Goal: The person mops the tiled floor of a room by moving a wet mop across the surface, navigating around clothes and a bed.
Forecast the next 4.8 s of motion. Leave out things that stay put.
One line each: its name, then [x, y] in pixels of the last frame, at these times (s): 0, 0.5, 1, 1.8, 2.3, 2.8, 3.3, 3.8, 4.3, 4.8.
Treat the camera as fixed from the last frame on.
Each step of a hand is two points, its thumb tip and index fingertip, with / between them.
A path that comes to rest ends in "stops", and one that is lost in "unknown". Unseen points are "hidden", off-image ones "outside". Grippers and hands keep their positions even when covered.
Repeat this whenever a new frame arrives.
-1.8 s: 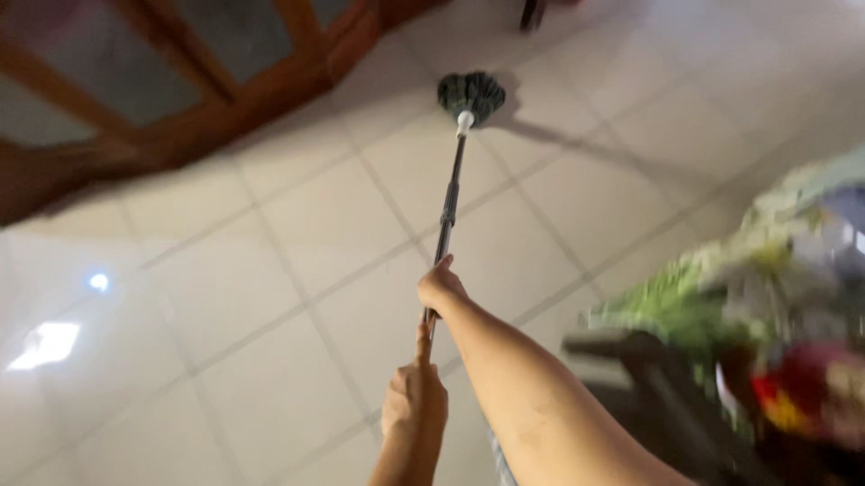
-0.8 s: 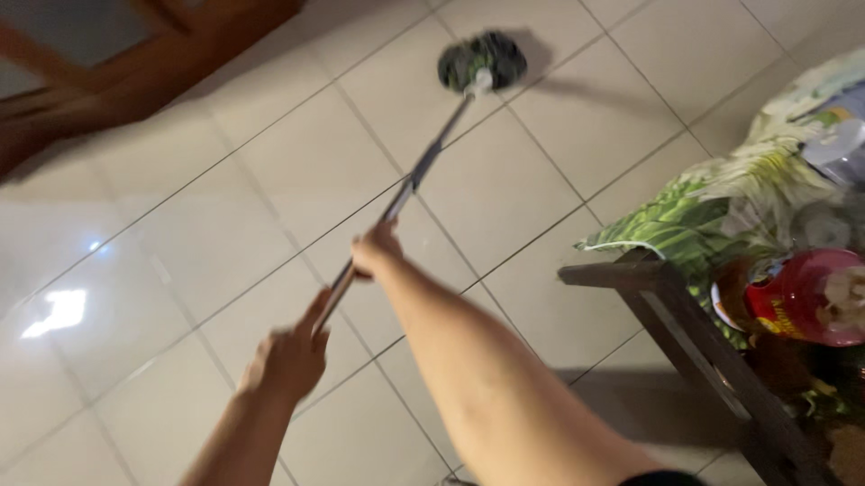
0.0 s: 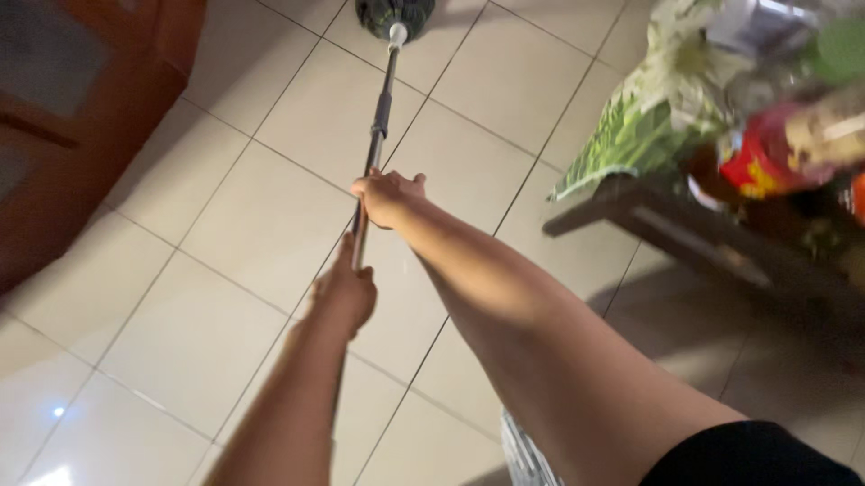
string mop with metal handle: [381, 121] [354, 351] [386, 275] [452, 176] [334, 485] [376, 423] [507, 249] [343, 320] [150, 434] outside
left hand: [370, 268]/[342, 229] outside [291, 463]/[285, 393] [388, 339]/[381, 282] outside outside [434, 397]/[425, 340] outside/[263, 476] outside outside
right hand: [369, 199]/[361, 200] [277, 409]/[309, 380] [317, 323]/[337, 323] [400, 235]/[445, 211] outside [299, 452]/[356, 415] [463, 278]/[508, 248] [321, 363]/[355, 310] outside/[214, 429] [189, 477]/[206, 470]

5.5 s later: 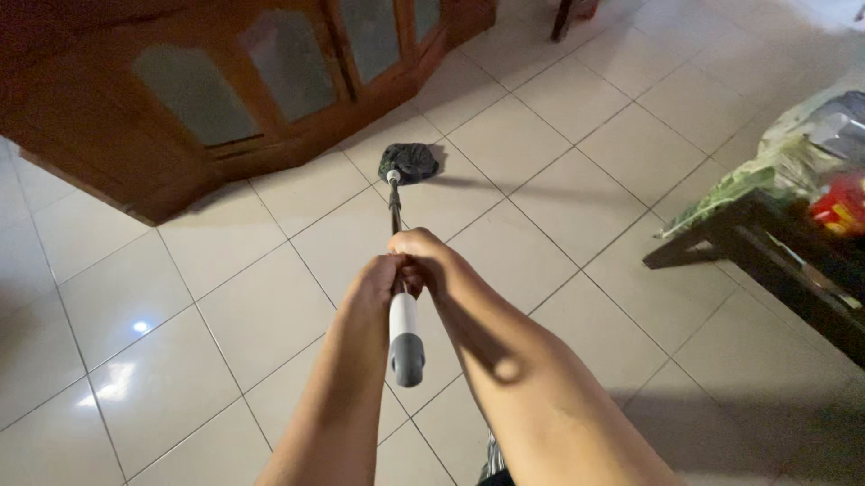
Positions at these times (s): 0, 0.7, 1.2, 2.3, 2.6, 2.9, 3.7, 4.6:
string mop with metal handle: [395, 213] [401, 126] [389, 120] [387, 114] [373, 117] [357, 139] [380, 182] [391, 174]
left hand: [406, 249]/[402, 244] [417, 164]/[414, 162] [418, 153]/[414, 138] [418, 137]/[405, 137] [358, 127]/[361, 137] [261, 207]/[273, 217] [362, 235]/[370, 239] [395, 226]/[395, 219]
right hand: [391, 251]/[393, 259] [403, 156]/[408, 166] [396, 168]/[395, 167] [389, 133]/[383, 156] [367, 155]/[358, 154] [325, 215]/[319, 201] [366, 229]/[365, 227] [391, 215]/[399, 209]

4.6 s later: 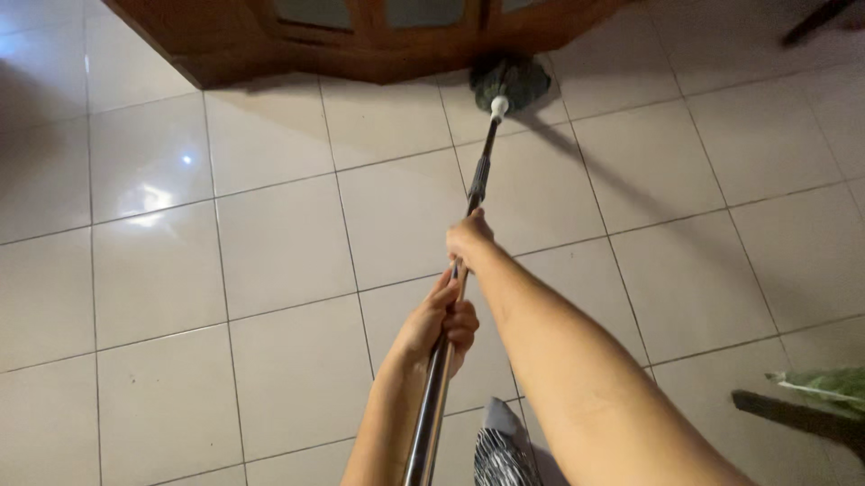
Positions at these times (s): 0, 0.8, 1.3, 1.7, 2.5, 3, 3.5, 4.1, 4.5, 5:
string mop with metal handle: [478, 188] [354, 305] [350, 168] [315, 215] [278, 370] [583, 327] [645, 363] [369, 393] [493, 386] [536, 374]
left hand: [451, 284]/[456, 267] [315, 442]/[327, 405] [319, 263]/[312, 239] [267, 326]/[272, 306] outside [503, 473]/[532, 387] outside/[564, 422] outside outside/[399, 441] outside/[446, 466]
right hand: [455, 228]/[468, 222] [348, 346]/[369, 312] [332, 218]/[352, 194] [294, 263]/[318, 232] [247, 417]/[287, 372] [526, 341]/[536, 339] [558, 376]/[604, 375] [280, 418]/[345, 401] [437, 361]/[449, 369] [465, 408]/[507, 393]

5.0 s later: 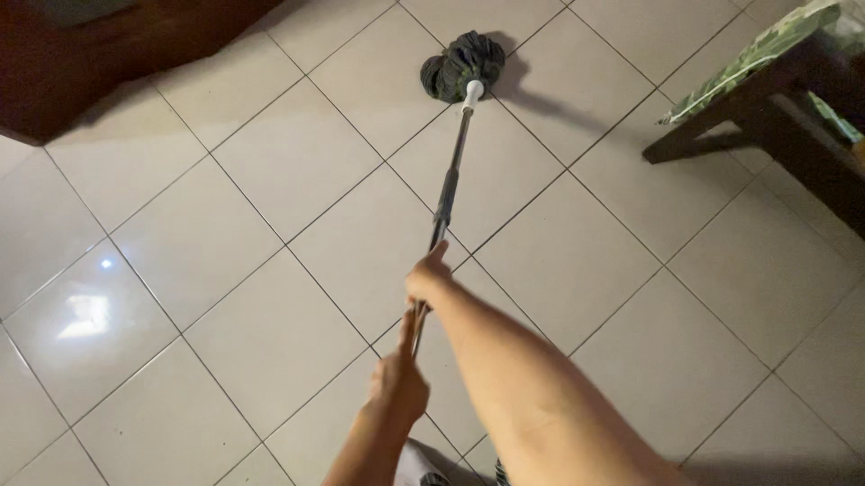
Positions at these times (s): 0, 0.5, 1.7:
string mop with metal handle: [446, 205] [425, 220] [551, 358]
left hand: [407, 376]/[396, 310] [403, 405]/[383, 334] outside/[487, 443]
right hand: [414, 277]/[446, 247] [406, 295]/[427, 277] [492, 369]/[492, 371]

